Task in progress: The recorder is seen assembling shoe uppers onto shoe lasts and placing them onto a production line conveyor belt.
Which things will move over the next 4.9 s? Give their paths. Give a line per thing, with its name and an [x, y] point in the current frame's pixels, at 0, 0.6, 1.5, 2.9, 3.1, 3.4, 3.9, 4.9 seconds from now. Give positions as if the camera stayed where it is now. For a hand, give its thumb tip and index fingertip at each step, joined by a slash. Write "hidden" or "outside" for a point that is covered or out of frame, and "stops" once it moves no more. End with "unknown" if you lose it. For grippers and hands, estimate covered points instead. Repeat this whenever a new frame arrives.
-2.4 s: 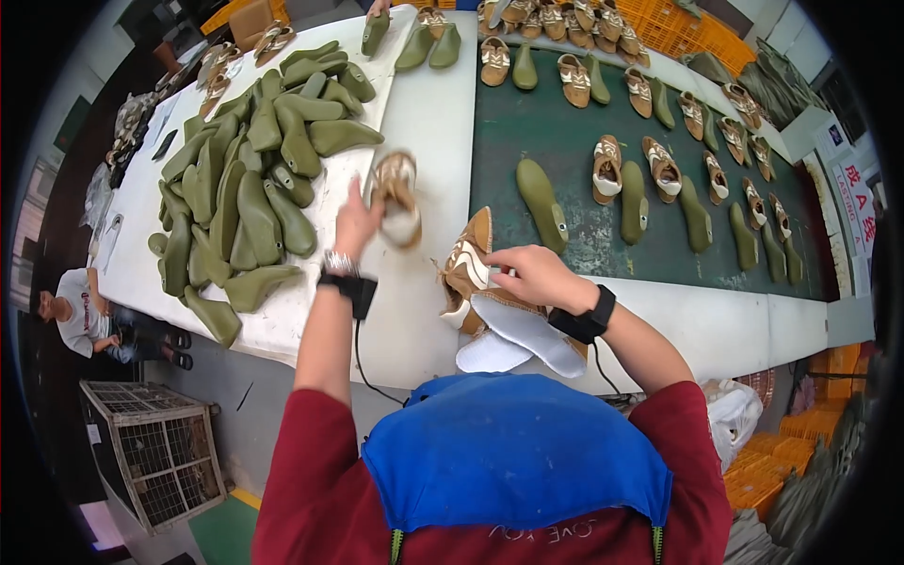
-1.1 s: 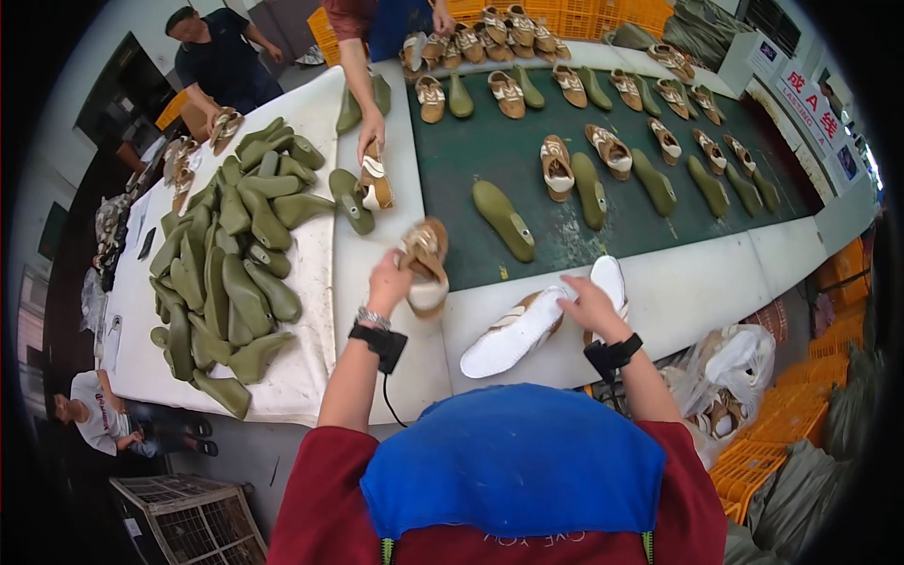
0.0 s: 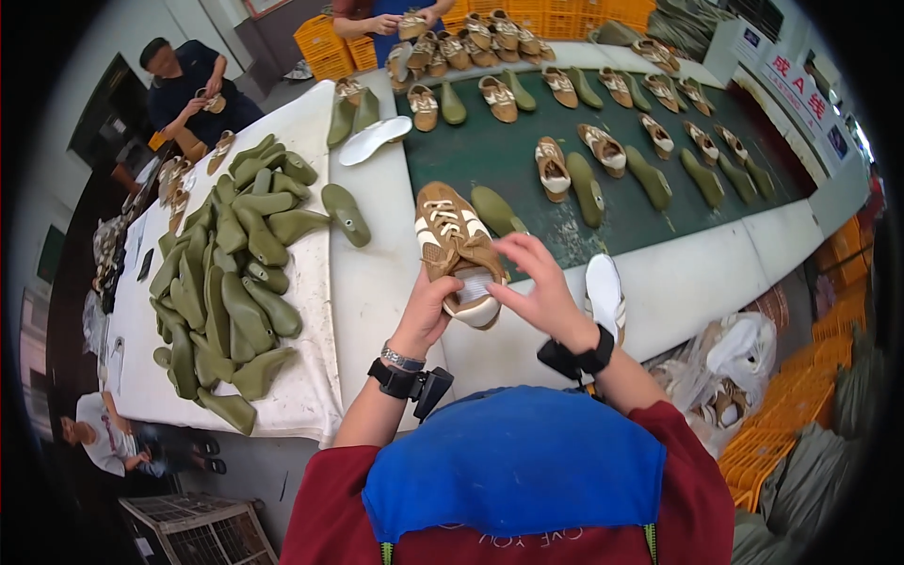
brown and white shoe upper: [456, 247] [488, 254] [486, 259] [475, 274] [472, 239] [472, 187] stops
brown and white shoe upper: [605, 297] [605, 297] [605, 297] [605, 297] [605, 297] [605, 297] [605, 297] [470, 288]
green shoe last: [497, 212] [497, 212] [497, 212] [497, 212] [497, 212] [506, 202] [523, 218] [530, 219]
left hand: [459, 284]/[461, 246] [463, 272]/[460, 248] [444, 271]/[450, 253] [451, 296]/[444, 269] [419, 307]/[411, 286] [386, 292]/[378, 277] [425, 300]/[421, 283] [466, 304]/[490, 301]
right hand: [495, 291]/[493, 261] [503, 263]/[491, 236] [505, 296]/[488, 287] [484, 311]/[481, 290] [479, 268]/[478, 251] [514, 224]/[509, 211] [529, 244]/[536, 226] [521, 343]/[515, 309]

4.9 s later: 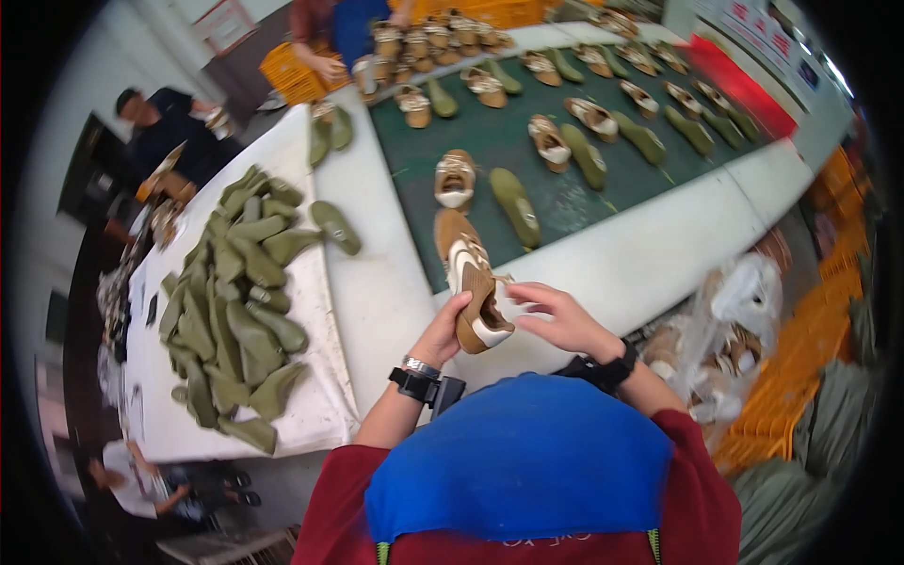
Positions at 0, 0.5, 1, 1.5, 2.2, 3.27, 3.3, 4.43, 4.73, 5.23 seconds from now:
brown and white shoe upper: [470, 280] [349, 174] stops
green shoe last: [335, 226] [335, 226] [335, 226] [362, 234] [441, 235] hidden hidden hidden hidden hidden
green shoe last: [278, 388] [278, 388] [289, 386] [309, 372] [392, 315] hidden hidden hidden hidden hidden
left hand: [465, 290]/[489, 285] [348, 278]/[351, 276] [291, 412]/[266, 389] [314, 397]/[308, 391] [394, 342]/[375, 316] [684, 467]/[710, 452] [685, 468]/[711, 453] unknown
right hand: [524, 320]/[513, 287] [535, 314]/[527, 305] [358, 239]/[354, 220] [377, 256]/[366, 234] [450, 285]/[444, 253] unknown

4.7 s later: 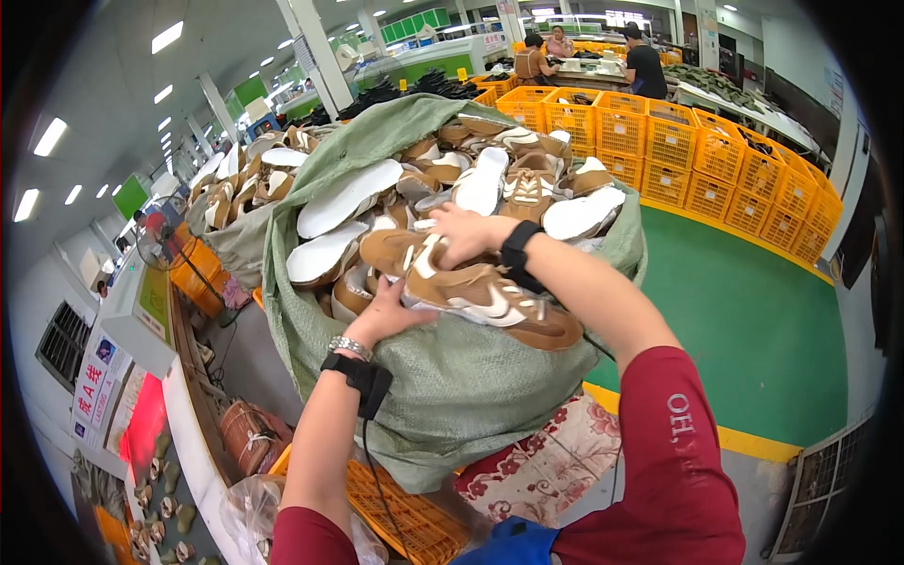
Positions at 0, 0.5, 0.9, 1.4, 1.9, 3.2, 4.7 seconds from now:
bunch of brown shoe uppers: [466, 282] [435, 267] [477, 179] [502, 178] outside outside outside
bunch of brown shoe uppers: [364, 287] [359, 261] [202, 261] outside outside hidden hidden
left hand: [433, 318]/[414, 278] [386, 300]/[373, 294] [201, 306]/[199, 303] outside outside unknown
right hand: [445, 270]/[430, 246] [411, 239]/[411, 223] [441, 113]/[421, 122] [487, 259]/[477, 270] outside unknown

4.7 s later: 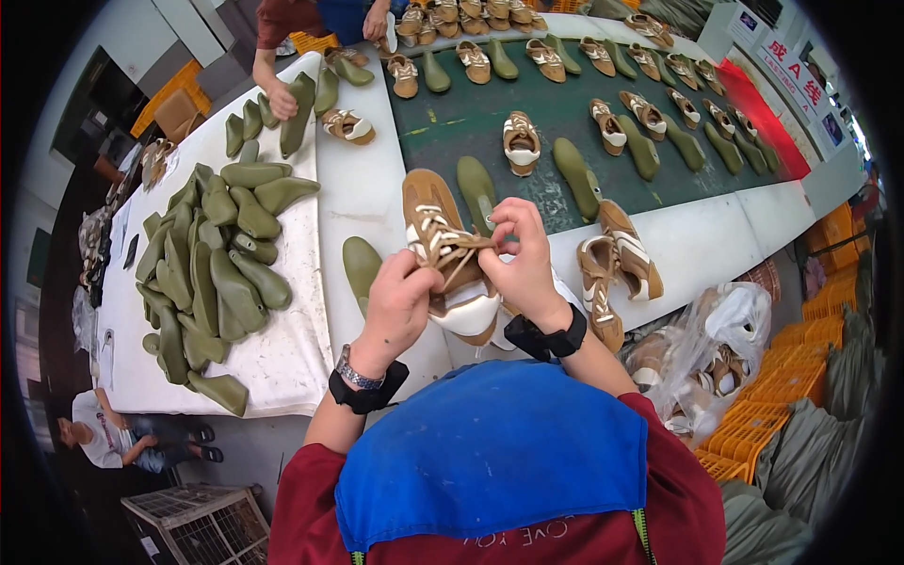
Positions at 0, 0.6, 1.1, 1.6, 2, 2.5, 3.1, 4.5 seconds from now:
green shoe last: [362, 271] [362, 271] [374, 289] [365, 278] stops
brown and white shoe upper: [449, 254] [418, 229] [416, 130] [430, 139] stops
brown and white shoe upper: [488, 324] [488, 324] [488, 324] [456, 276] [446, 232] [442, 249] [431, 251] [408, 267]
brown and white shoe upper: [544, 286] [544, 286] [544, 286] [544, 286] [544, 286] [544, 286] [545, 308] [472, 229]
left hand: [425, 281]/[442, 275] [392, 280]/[377, 249] [387, 324]/[368, 296] [399, 304]/[370, 268] [457, 308]/[412, 254] [423, 283]/[440, 260] [413, 274]/[396, 242] [417, 253]/[460, 275]
right hand: [484, 250]/[489, 217] [451, 286]/[447, 263] [456, 177]/[449, 159] [451, 259]/[455, 238] [467, 239]/[470, 215] [466, 271]/[461, 229] [511, 263]/[510, 233] [495, 229]/[491, 222]

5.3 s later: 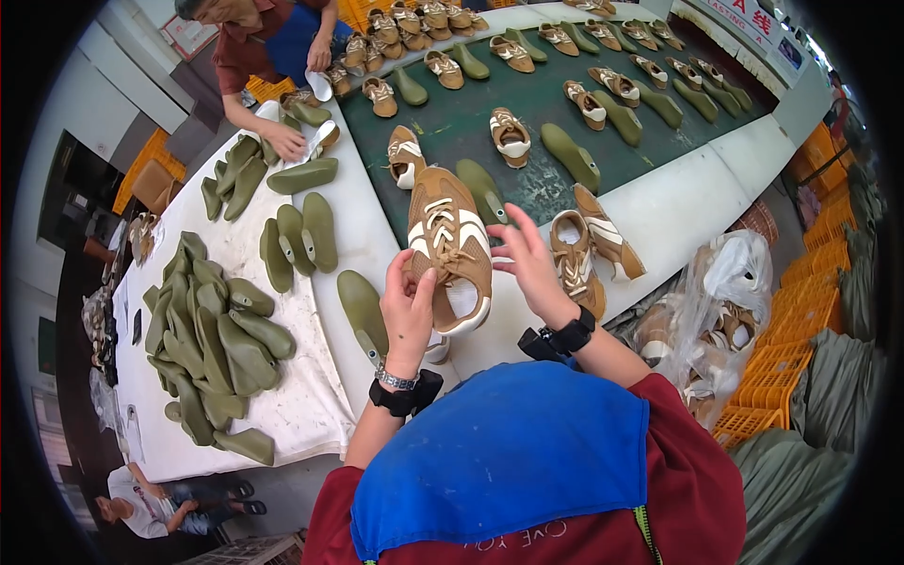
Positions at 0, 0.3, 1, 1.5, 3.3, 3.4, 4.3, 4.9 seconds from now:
green shoe last: [363, 314] [363, 314] [363, 314] [363, 314] [365, 312] [365, 313] [355, 294] [430, 208]
brown and white shoe upper: [405, 155] [405, 155] [405, 155] [405, 155] [405, 155] [405, 155] [431, 138] [450, 143]
brown and white shoe upper: [449, 250] [457, 256] [442, 290] [451, 284] [505, 296] stops
left hand: [432, 274]/[412, 253] [444, 288]/[428, 264] [448, 285]/[439, 266] [440, 292]/[450, 284] [394, 347]/[374, 321] [393, 347]/[372, 322] [374, 336]/[352, 314] [422, 259]/[409, 236]
right hand: [506, 232]/[506, 208] [467, 288]/[468, 237] [476, 282]/[467, 280] [471, 276]/[464, 256] [523, 294]/[514, 288] [518, 286]/[509, 280] [465, 168]/[457, 154] [424, 240]/[431, 208]

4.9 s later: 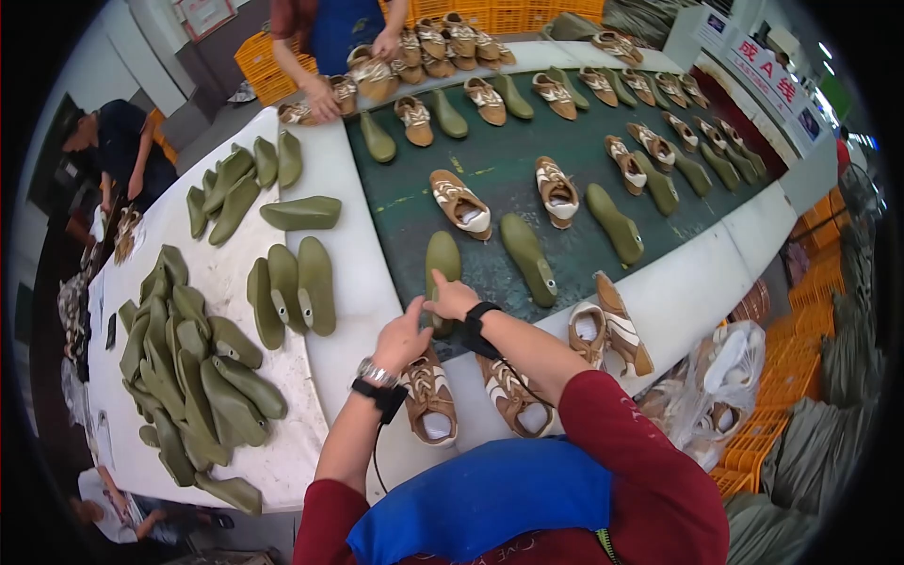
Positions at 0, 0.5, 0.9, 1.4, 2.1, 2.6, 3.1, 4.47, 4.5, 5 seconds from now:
green shoe last: [442, 275] [454, 303] stops
brown and white shoe upper: [429, 397] [424, 382] [362, 295] [492, 429] [455, 405] [436, 446] [413, 502] [434, 456] [434, 458] [432, 478]
left hand: [428, 331]/[416, 302] [421, 414]/[414, 411] [354, 318]/[367, 324] [440, 401]/[473, 424] [368, 358]/[404, 352] [371, 382]/[400, 383] [360, 406]/[382, 381] [385, 378]/[417, 351] [387, 379]/[421, 352] [376, 391]/[429, 365]
right hand: [430, 303]/[440, 268] [463, 312]/[458, 276] [548, 401]/[545, 382] [500, 324]/[479, 306] [539, 321]/[511, 316] [495, 333]/[495, 355] [475, 330]/[463, 328] [448, 381]/[444, 362] [449, 381]/[445, 362] [445, 423]/[443, 404]

